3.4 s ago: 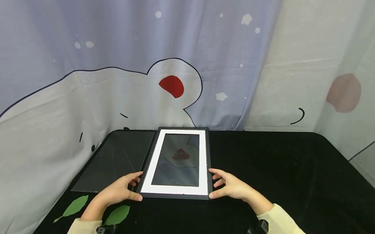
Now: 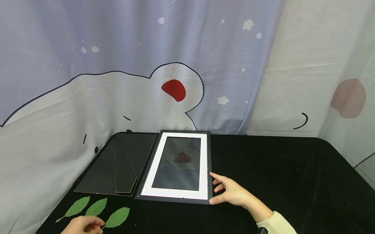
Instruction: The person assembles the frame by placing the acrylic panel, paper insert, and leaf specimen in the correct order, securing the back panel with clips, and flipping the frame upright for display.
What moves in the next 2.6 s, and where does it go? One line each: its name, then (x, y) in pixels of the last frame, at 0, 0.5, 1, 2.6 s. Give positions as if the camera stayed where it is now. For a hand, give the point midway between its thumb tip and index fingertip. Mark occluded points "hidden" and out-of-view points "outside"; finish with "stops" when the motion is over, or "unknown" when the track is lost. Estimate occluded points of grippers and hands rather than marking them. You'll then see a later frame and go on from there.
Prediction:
green leaf: hidden hidden (116, 210) (155, 147)

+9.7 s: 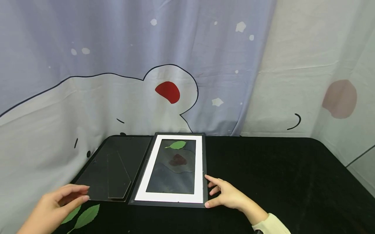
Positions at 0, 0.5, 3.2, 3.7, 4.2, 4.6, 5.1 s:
green leaf: (87, 216) (87, 216) hidden hidden (94, 213) (108, 196) (130, 175)
left hand: (91, 192) (79, 205) unknown

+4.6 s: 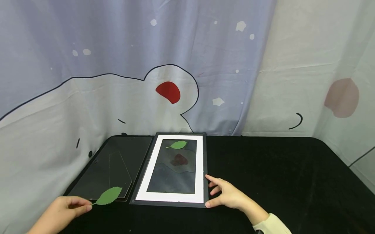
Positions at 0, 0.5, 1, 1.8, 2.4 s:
green leaf: (109, 196) (130, 175) (151, 159) (170, 151) hidden
left hand: (94, 204) (115, 183) (137, 167) (156, 156) unknown

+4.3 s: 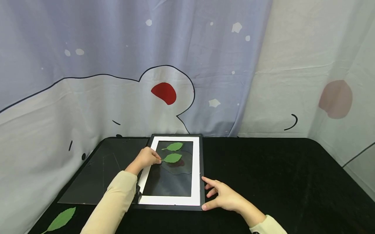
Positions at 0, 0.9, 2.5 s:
left hand: (159, 161) (157, 159) (102, 178)

